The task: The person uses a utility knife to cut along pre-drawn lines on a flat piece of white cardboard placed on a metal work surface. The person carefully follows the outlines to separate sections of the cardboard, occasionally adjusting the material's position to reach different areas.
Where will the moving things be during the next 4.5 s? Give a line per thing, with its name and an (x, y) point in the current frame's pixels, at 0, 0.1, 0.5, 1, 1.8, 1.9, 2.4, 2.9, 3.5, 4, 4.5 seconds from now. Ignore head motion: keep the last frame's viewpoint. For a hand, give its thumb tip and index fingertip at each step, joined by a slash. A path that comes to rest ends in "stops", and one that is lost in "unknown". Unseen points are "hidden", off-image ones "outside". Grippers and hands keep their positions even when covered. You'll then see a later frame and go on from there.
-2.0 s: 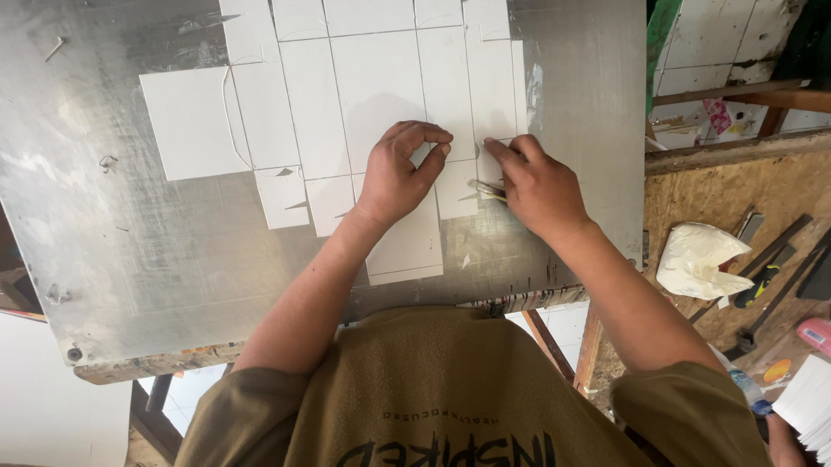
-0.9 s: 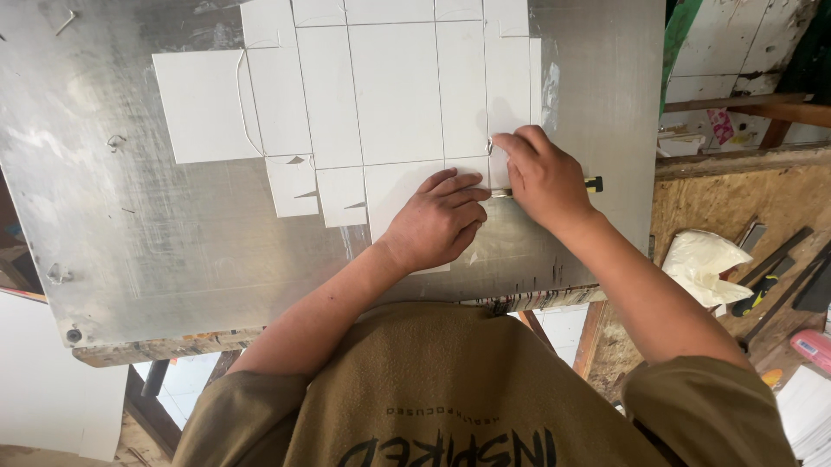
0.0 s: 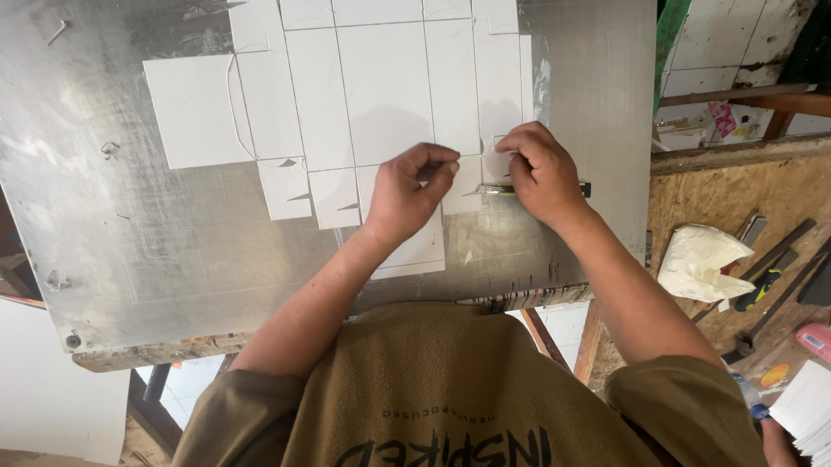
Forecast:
left hand: (451, 168)/(457, 159) (448, 158)/(452, 150) (476, 148)/(472, 153) (484, 147)/(482, 151) (496, 155)/(495, 155) (496, 154)/(495, 155) (479, 153)/(488, 129) (478, 157)/(489, 129) (479, 153)/(487, 131) (469, 145)/(478, 117) (472, 138)/(480, 110)
right hand: (515, 154)/(496, 147) (514, 158)/(503, 135) (509, 170)/(515, 121) (522, 164)/(533, 119) (512, 167)/(526, 113) (512, 166)/(526, 113) (520, 163)/(537, 118) (508, 169)/(523, 117) (503, 171)/(512, 116) stops

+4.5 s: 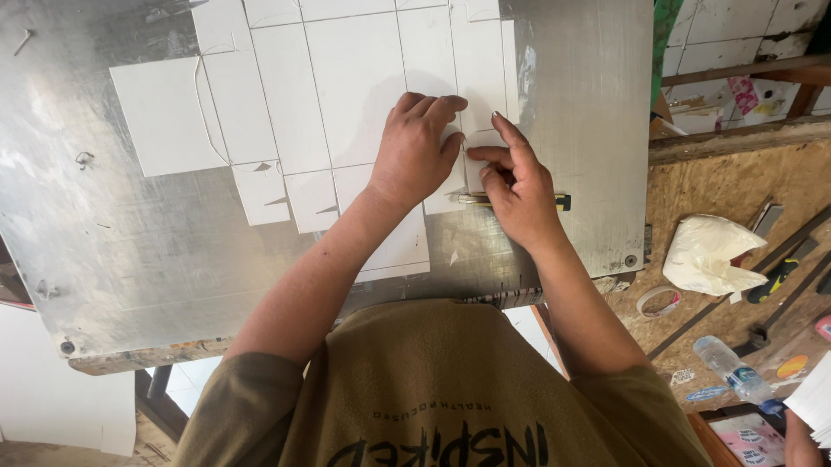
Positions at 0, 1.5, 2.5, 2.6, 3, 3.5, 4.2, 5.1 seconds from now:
right hand: (489, 171)/(494, 117) (477, 180)/(478, 125) (481, 178)/(481, 124) (481, 177)/(481, 123) (479, 177)/(481, 123) (489, 174)/(492, 133) stops

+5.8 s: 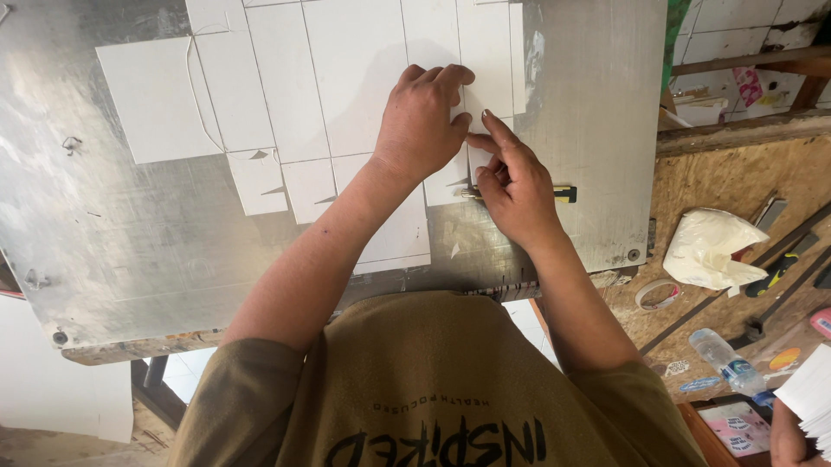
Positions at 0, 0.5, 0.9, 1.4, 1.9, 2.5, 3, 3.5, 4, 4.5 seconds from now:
left hand: (451, 116)/(466, 83) (451, 117)/(465, 84) (440, 111)/(465, 86) (457, 124)/(468, 84) (460, 125)/(467, 81) (455, 126)/(469, 84) (461, 117)/(468, 79) (459, 116)/(466, 79) (457, 142)/(463, 139) (458, 136)/(479, 120)
right hand: (486, 171)/(486, 117) (480, 171)/(484, 114) (492, 166)/(497, 121) (498, 162)/(506, 119) stops

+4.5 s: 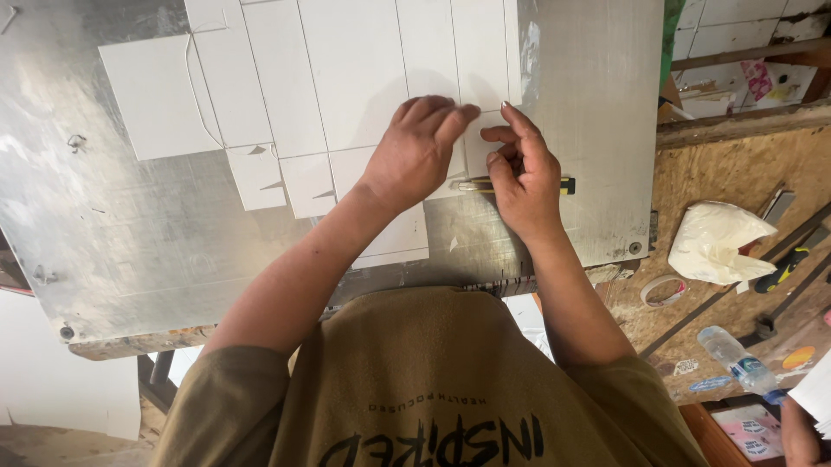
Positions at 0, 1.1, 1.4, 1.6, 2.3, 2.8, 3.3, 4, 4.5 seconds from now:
yellow utility knife: (496, 185) (496, 185) (496, 185) (545, 202) (630, 197) (644, 187) (644, 184) (639, 188) (645, 213)
left hand: (453, 127)/(473, 111) (450, 124)/(479, 85) (454, 164)/(486, 134) (448, 187)/(480, 159) (506, 177)/(522, 130) (579, 251)/(576, 206) (484, 164)/(480, 114) (528, 182)/(500, 130) (491, 255)/(483, 227)
right hand: (495, 155)/(504, 107) (515, 147)/(532, 100) (539, 164)/(554, 123) (533, 205)/(544, 164) (624, 166)/(648, 118) (629, 156)/(619, 120) (630, 146)/(614, 114) (628, 144)/(615, 114) (614, 166)/(606, 128)

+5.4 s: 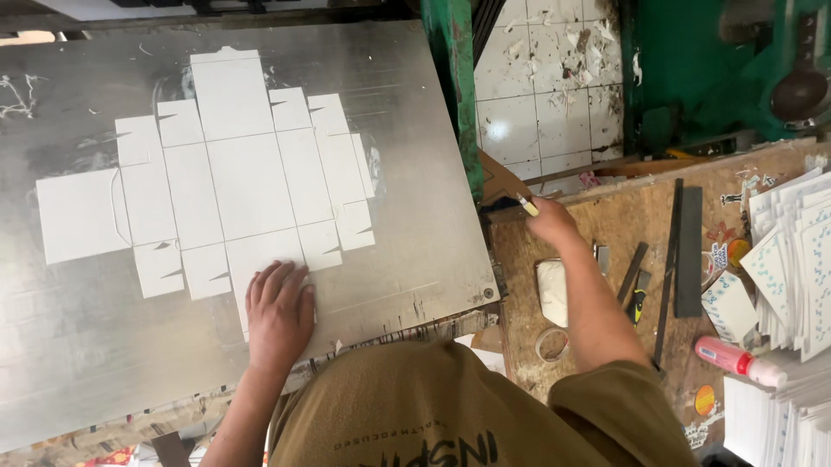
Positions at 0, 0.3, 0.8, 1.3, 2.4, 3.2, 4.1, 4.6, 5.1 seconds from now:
yellow utility knife: (530, 208) (541, 229) (562, 209) (461, 248) (416, 237) (358, 157) (354, 133) (348, 141) (336, 140)
left hand: (309, 287)/(304, 271) (309, 281)/(310, 262) (322, 226)/(301, 202) (307, 207)/(291, 179) (377, 276)/(362, 244) (365, 247)/(350, 220) (344, 204)/(325, 177) (346, 191)/(321, 164) (340, 180)/(319, 152)
right hand: (526, 228)/(522, 213) (539, 233)/(535, 230) (552, 204)/(550, 193) (464, 241)/(451, 227) (418, 242)/(411, 222) (373, 172)/(359, 143) (370, 151)/(357, 126) (365, 158)/(351, 132) (354, 161)/(343, 134)

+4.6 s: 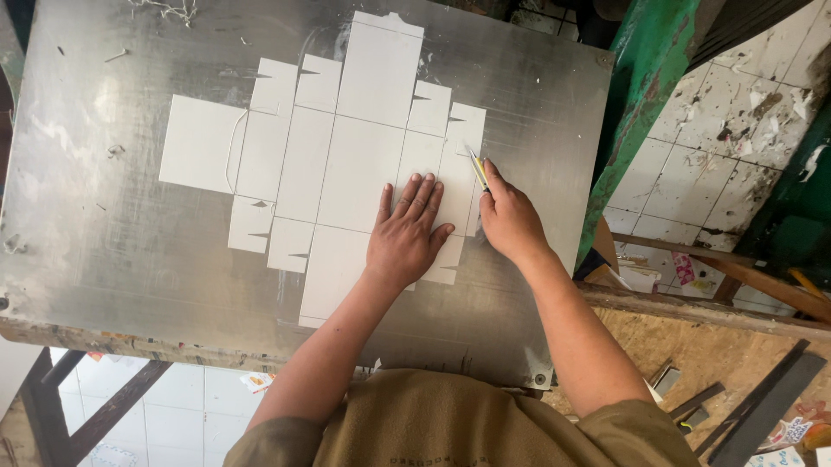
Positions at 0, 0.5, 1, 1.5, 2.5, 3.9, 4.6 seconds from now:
yellow utility knife: (479, 173) (468, 170) (472, 174) (459, 159) (456, 155) (451, 154) (443, 157)
left hand: (454, 227)/(441, 184) (453, 212)/(444, 170) (451, 205)/(448, 174) (463, 211)/(461, 171) (461, 211)/(461, 172) (454, 224)/(459, 178) (441, 252)/(444, 179)
right hand: (487, 196)/(485, 160) (476, 199)/(477, 162) (476, 199)/(479, 156) (471, 192)/(467, 149) (471, 191)/(461, 149) (463, 193)/(459, 155) (434, 187)/(454, 164)

